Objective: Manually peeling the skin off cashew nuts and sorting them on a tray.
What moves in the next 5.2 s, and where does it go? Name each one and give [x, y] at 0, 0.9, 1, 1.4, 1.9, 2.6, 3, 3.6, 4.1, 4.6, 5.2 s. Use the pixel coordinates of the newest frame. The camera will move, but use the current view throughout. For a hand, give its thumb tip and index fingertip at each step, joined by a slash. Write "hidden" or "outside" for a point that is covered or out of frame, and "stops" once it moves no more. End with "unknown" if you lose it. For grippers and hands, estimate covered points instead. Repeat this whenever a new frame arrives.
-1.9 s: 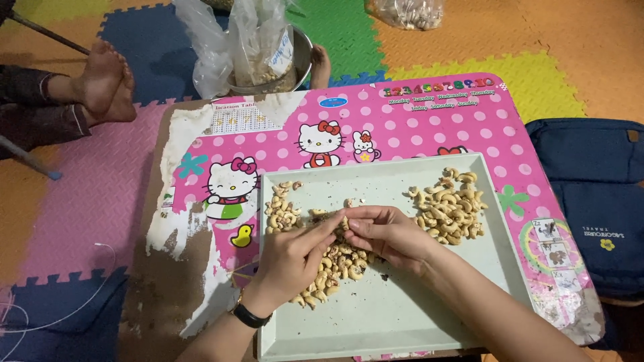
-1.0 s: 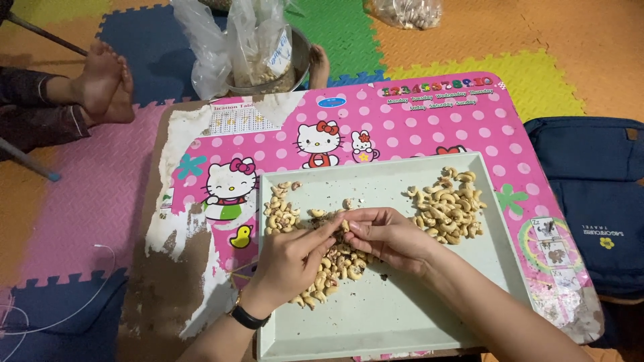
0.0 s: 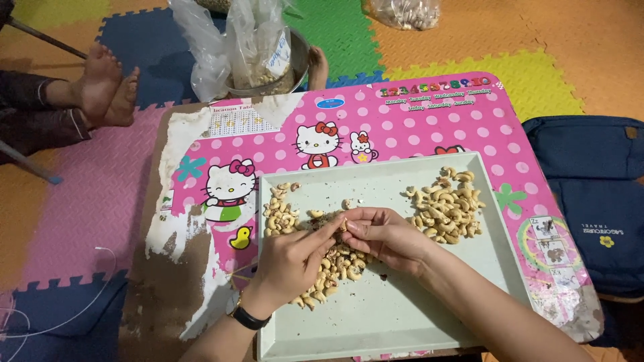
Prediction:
small peeling knife: [320, 230] hidden hidden hidden hidden [324, 222] [304, 225] [305, 221] [315, 233] [321, 233] hidden
left hand: [324, 239]/[341, 217] [321, 238]/[335, 208] [321, 237]/[336, 208] [321, 233]/[333, 204] [320, 233]/[336, 206] [316, 229]/[328, 212] [312, 222]/[313, 228] [306, 223]/[310, 219] [319, 241]/[330, 210] [320, 242]/[335, 211] [313, 237]/[334, 210]
right hand: [353, 227]/[342, 220] [355, 228]/[344, 218] [354, 229]/[344, 216] [354, 226]/[347, 218] [352, 227]/[347, 223] [353, 229]/[348, 216] [451, 220]/[449, 206] [336, 235]/[325, 229] [356, 231]/[342, 221] [355, 225]/[346, 222] [353, 228]/[346, 225]

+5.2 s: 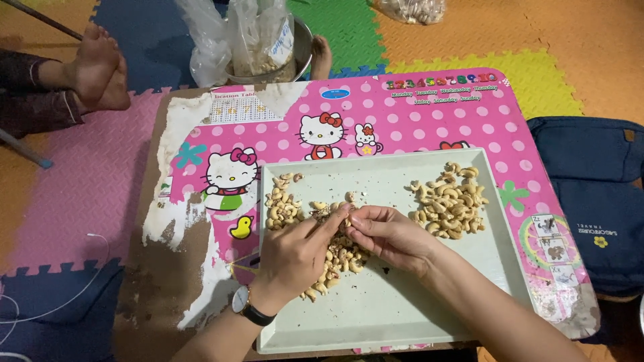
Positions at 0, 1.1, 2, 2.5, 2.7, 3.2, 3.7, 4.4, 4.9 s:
left hand: [321, 229]/[345, 203] [322, 229]/[347, 204] [324, 234]/[345, 206] [322, 231]/[334, 200] [329, 232]/[341, 203] [332, 232]/[346, 202] [331, 233]/[347, 206] [332, 237]/[354, 212] [328, 232]/[348, 209]

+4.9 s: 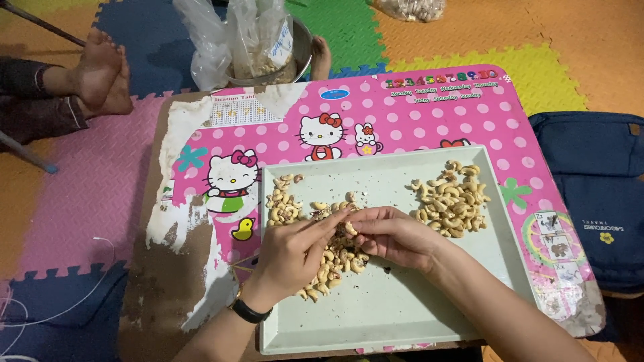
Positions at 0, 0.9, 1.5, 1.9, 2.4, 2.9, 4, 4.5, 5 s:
small peeling knife: hidden hidden [315, 217] [312, 212] [303, 208] [330, 229] hidden hidden hidden
cashew nut: hidden hidden hidden hidden [320, 205] [357, 226] [352, 221] [355, 213] [356, 213]
left hand: [326, 231]/[346, 208] [318, 231]/[346, 208] [324, 217]/[323, 220] [319, 213]/[314, 211] [306, 210]/[314, 203] [335, 231]/[351, 205] [329, 234]/[346, 204] stops
right hand: [355, 227]/[344, 225] [356, 225]/[347, 222] [442, 202]/[434, 187] [357, 205]/[347, 201] [326, 204]/[323, 203] [369, 219]/[351, 219] [360, 220]/[347, 214] [365, 217]/[353, 206] [366, 216]/[358, 205]

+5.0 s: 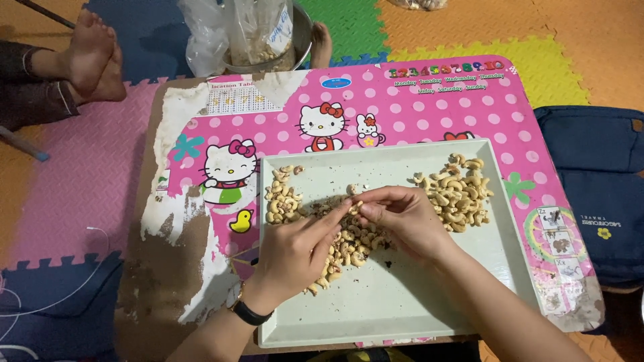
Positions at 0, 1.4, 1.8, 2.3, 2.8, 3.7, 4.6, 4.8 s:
small peeling knife: hidden [327, 219] [321, 226] [315, 213] [321, 216] [332, 222] stops
left hand: [330, 226]/[347, 200] [330, 224]/[331, 217] [329, 226]/[332, 193] [321, 213]/[326, 184] [322, 218]/[335, 194] [331, 227]/[345, 195] [323, 222]/[346, 200] [329, 225]/[347, 198]
right hand: [368, 210]/[359, 199] [362, 208]/[347, 203] [376, 208]/[364, 198] [428, 200]/[418, 183] [343, 210]/[336, 202] [361, 217]/[345, 206] stops

